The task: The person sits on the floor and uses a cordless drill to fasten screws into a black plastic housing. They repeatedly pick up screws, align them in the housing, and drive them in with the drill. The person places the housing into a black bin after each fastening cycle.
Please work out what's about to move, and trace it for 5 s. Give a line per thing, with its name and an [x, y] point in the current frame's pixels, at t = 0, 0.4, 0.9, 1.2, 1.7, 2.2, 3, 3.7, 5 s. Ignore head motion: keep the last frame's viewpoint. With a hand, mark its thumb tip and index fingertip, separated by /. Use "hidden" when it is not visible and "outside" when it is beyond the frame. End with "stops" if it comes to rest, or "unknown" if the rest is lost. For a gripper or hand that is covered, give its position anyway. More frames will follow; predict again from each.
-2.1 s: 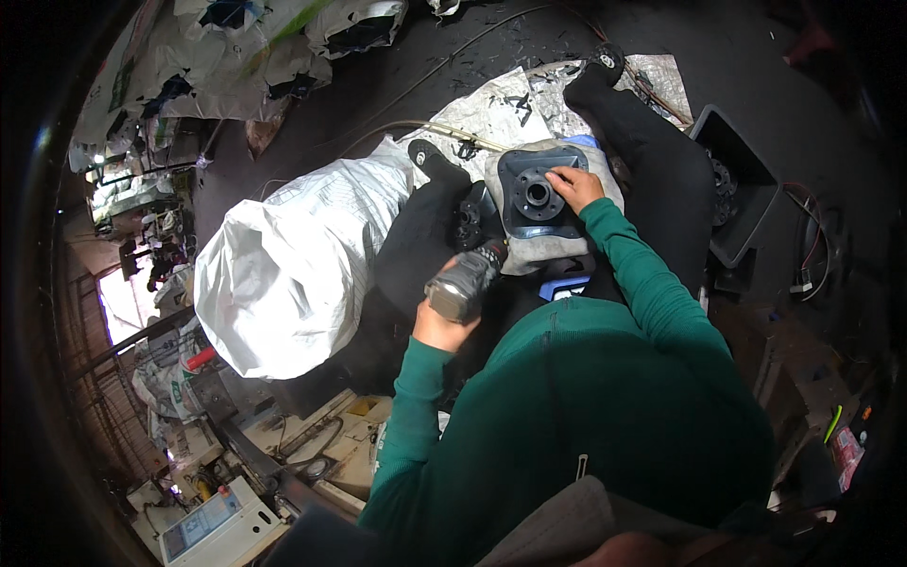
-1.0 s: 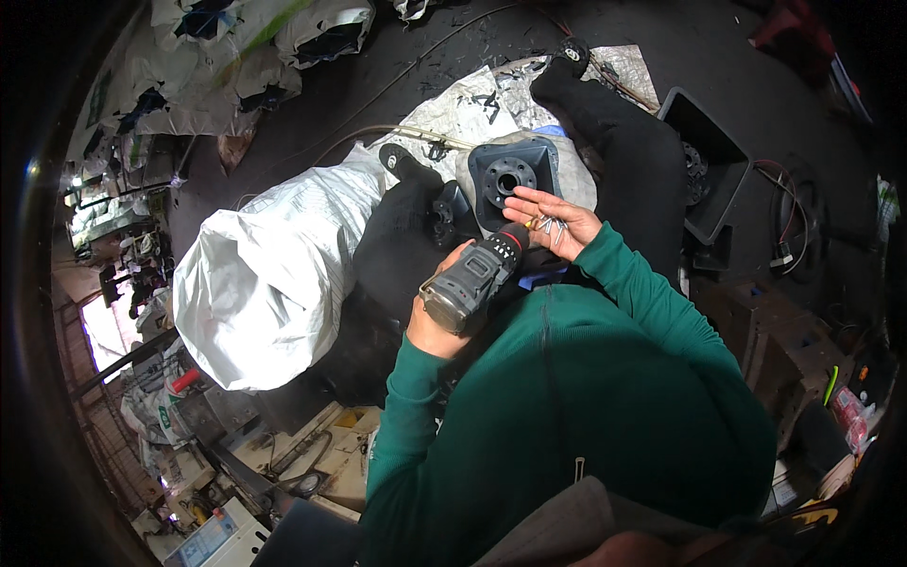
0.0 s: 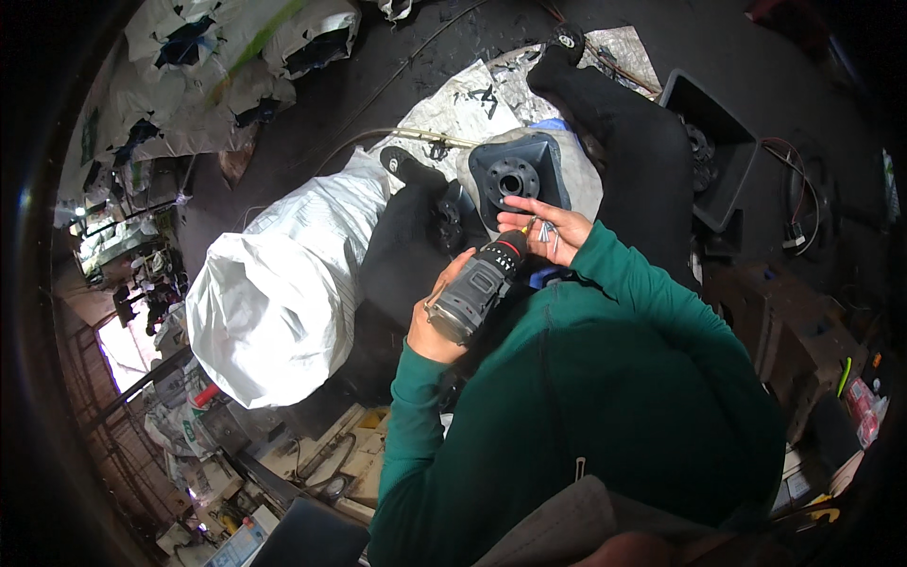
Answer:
cordless drill: [478, 288] [444, 221] [452, 201] [455, 205] [443, 204] [497, 281] [475, 278] [483, 268] [495, 228]
bunch of silver screws: [546, 231] hidden hidden hidden hidden [561, 203] [553, 219] [550, 237] hidden
left hand: [482, 304]/[479, 266] [456, 250]/[440, 203] [455, 235]/[447, 197] [457, 239]/[453, 190] [466, 235]/[455, 204] [510, 306]/[502, 255] [487, 294]/[484, 248] [492, 288]/[483, 236] [497, 261]/[490, 216]
right hand: [535, 204]/[509, 207] [543, 176]/[541, 183] [522, 179]/[530, 190] [523, 181]/[529, 192] [522, 174]/[530, 182] [569, 171]/[542, 170] [546, 192]/[529, 193] [540, 211]/[528, 216] [518, 219]/[523, 223]

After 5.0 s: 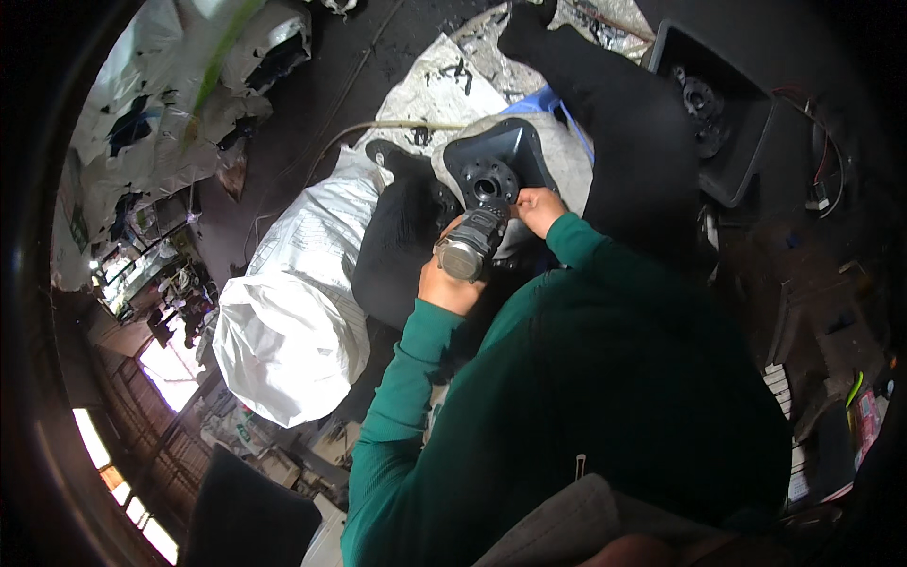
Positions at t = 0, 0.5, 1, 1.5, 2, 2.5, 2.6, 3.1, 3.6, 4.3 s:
cordless drill: [473, 241] [481, 307] [466, 318] [449, 313] [426, 236] [457, 209] [458, 208] [454, 210] [499, 311] [483, 333]
bunch of silver screws: hidden [552, 231] [534, 251] [550, 249] hidden hidden hidden hidden hidden hidden
left hand: [480, 275]/[466, 230] [493, 326]/[481, 288] [479, 334]/[463, 297] [464, 343]/[454, 313] [449, 271]/[430, 237] [459, 248]/[448, 208] [461, 250]/[451, 202] [464, 250]/[449, 206] [488, 342]/[477, 290] [430, 381]/[415, 364]
right hand: [507, 210]/[513, 212] [548, 210]/[522, 211] [528, 231]/[500, 232] [526, 239]/[516, 235] [532, 172]/[530, 171] [506, 179]/[516, 184] [503, 181]/[514, 187] [505, 185]/[514, 190] [500, 159]/[513, 161] [428, 324]/[425, 313]

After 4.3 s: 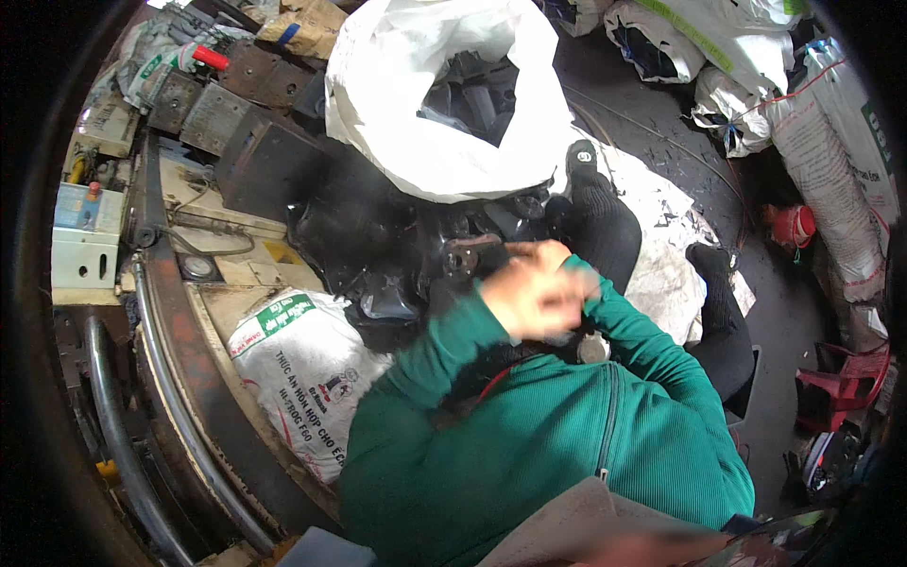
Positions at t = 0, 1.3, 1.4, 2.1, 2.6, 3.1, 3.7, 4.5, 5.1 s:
cordless drill: [591, 344] [591, 344] [591, 344] [588, 335] [577, 332] [624, 311] [668, 325] [664, 314] [662, 305]
black square plastic housing: hidden [652, 235] [640, 273] [653, 293] [653, 293] [649, 293] [670, 295] stops
black round plastic flange: hidden hidden hidden [731, 324] [648, 288] [652, 287] [682, 297] stops
left hand: [567, 316]/[579, 290] [643, 164]/[637, 162] [653, 221]/[642, 219] [541, 341]/[571, 310] [549, 349]/[571, 317] [603, 339]/[604, 300] [638, 348]/[670, 314] [635, 344]/[658, 298] [627, 326]/[662, 292]
right hand: [513, 265]/[512, 255] [689, 394]/[693, 396] [677, 395]/[683, 396] [743, 337]/[741, 333] [667, 291]/[661, 296] [667, 278]/[672, 280] [693, 321]/[688, 298] [686, 323]/[664, 319] [685, 313]/[661, 305]

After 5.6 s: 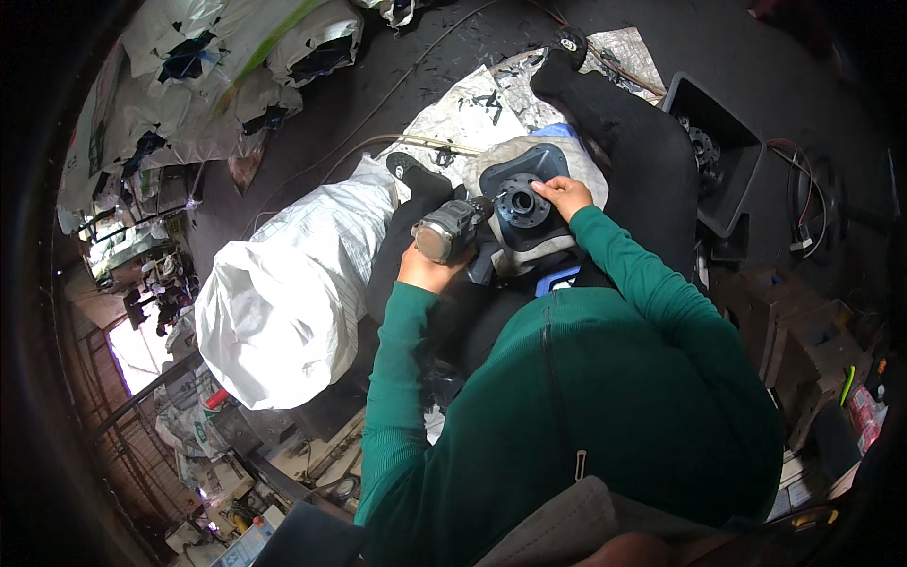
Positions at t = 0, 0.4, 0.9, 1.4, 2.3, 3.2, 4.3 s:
cordless drill: [451, 230] [447, 216] [448, 217] [439, 214] [455, 211] [463, 214] [504, 334]
left hand: [467, 259]/[451, 227] [457, 245]/[447, 215] [467, 245]/[456, 216] [461, 239]/[448, 212] [465, 236]/[454, 207] [491, 243]/[475, 214] [544, 225]/[502, 164]
right hand: [534, 187]/[543, 193] [520, 181]/[526, 191] [518, 185]/[530, 195] [517, 179]/[528, 190] [528, 184]/[541, 188] [531, 183]/[545, 181] [558, 215]/[548, 172]

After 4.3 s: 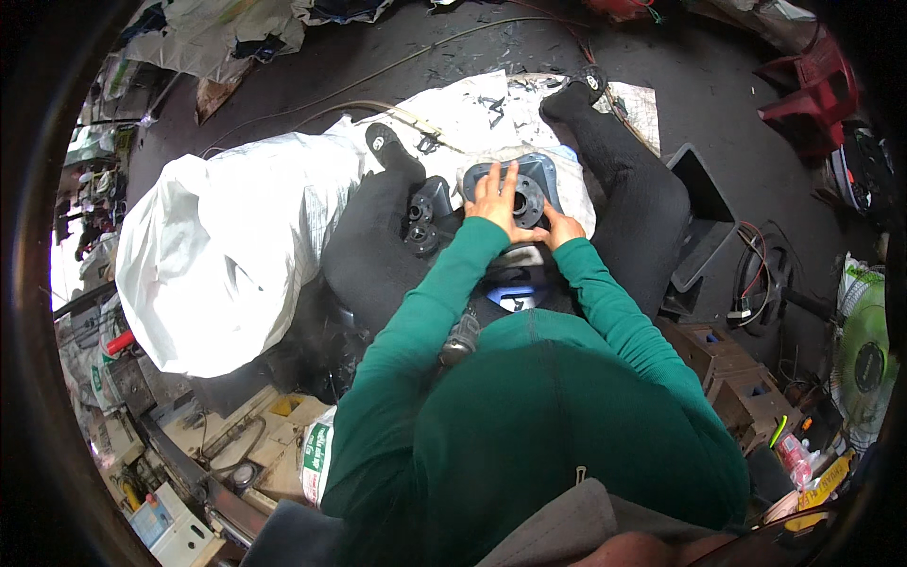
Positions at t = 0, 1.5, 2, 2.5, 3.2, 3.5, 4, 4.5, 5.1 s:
cordless drill: [462, 337] [432, 314] [454, 300] [446, 300] [449, 239] [469, 238] [477, 233] [461, 250] [463, 243]
black round plastic flange: [520, 201] [515, 202] [515, 202] [515, 202] [503, 202] [498, 204] stops
bunch of silver screws: hidden [561, 256] [549, 274] [547, 272] hidden hidden hidden hidden hidden
left hand: [528, 237]/[509, 165] [455, 346]/[432, 288] [472, 341]/[462, 301] [459, 343]/[458, 295] [461, 273]/[454, 226] [456, 265]/[471, 214] [455, 249]/[477, 207] [451, 275]/[457, 230] [451, 268]/[463, 225]
right hand: [534, 232]/[539, 189] [557, 240]/[543, 217] [550, 279]/[524, 242] [544, 291]/[506, 269] [527, 203]/[528, 212] [516, 206]/[516, 210] [513, 210]/[514, 216] [513, 213]/[517, 223] [519, 205]/[525, 220]

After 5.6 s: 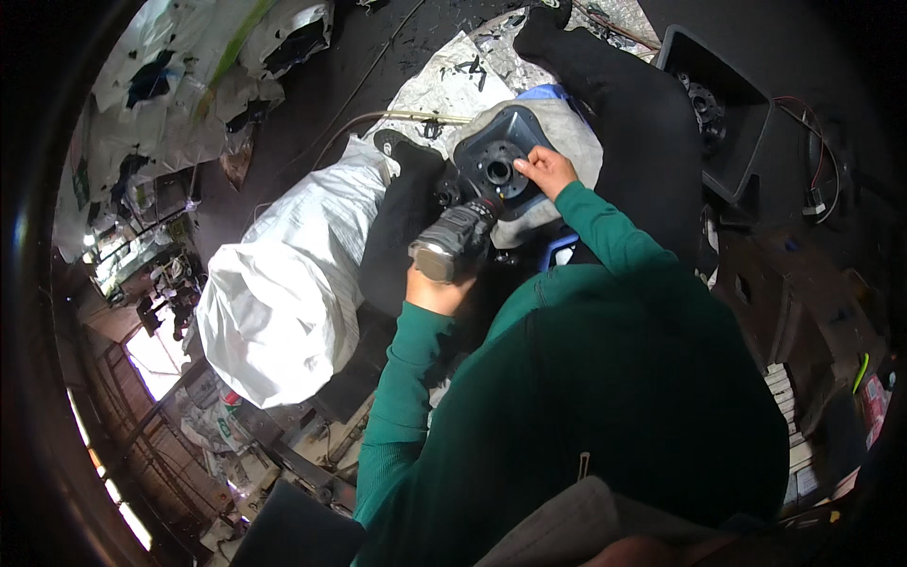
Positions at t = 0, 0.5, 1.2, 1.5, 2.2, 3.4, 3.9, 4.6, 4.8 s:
cordless drill: [453, 241] [484, 288] [476, 292] [475, 280] [471, 226] [467, 226] [487, 284] [494, 288] [490, 279]
bunch of silver screws: hidden [561, 209] [551, 218] [550, 215] hidden hidden [550, 210] [540, 207] hidden
left hand: [470, 270]/[457, 232] [501, 304]/[488, 265] [490, 304]/[479, 265] [481, 293]/[474, 252] [479, 252]/[469, 200] [484, 265]/[477, 220] [499, 298]/[484, 258] [500, 302]/[485, 254] [492, 297]/[483, 243]
right hand: [515, 167]/[527, 172] [559, 195]/[536, 169] [543, 200]/[517, 188] [543, 196]/[523, 189] [526, 186]/[527, 189] [518, 187]/[522, 190] [545, 194]/[529, 175] [537, 189]/[526, 175] [533, 182]/[523, 176]

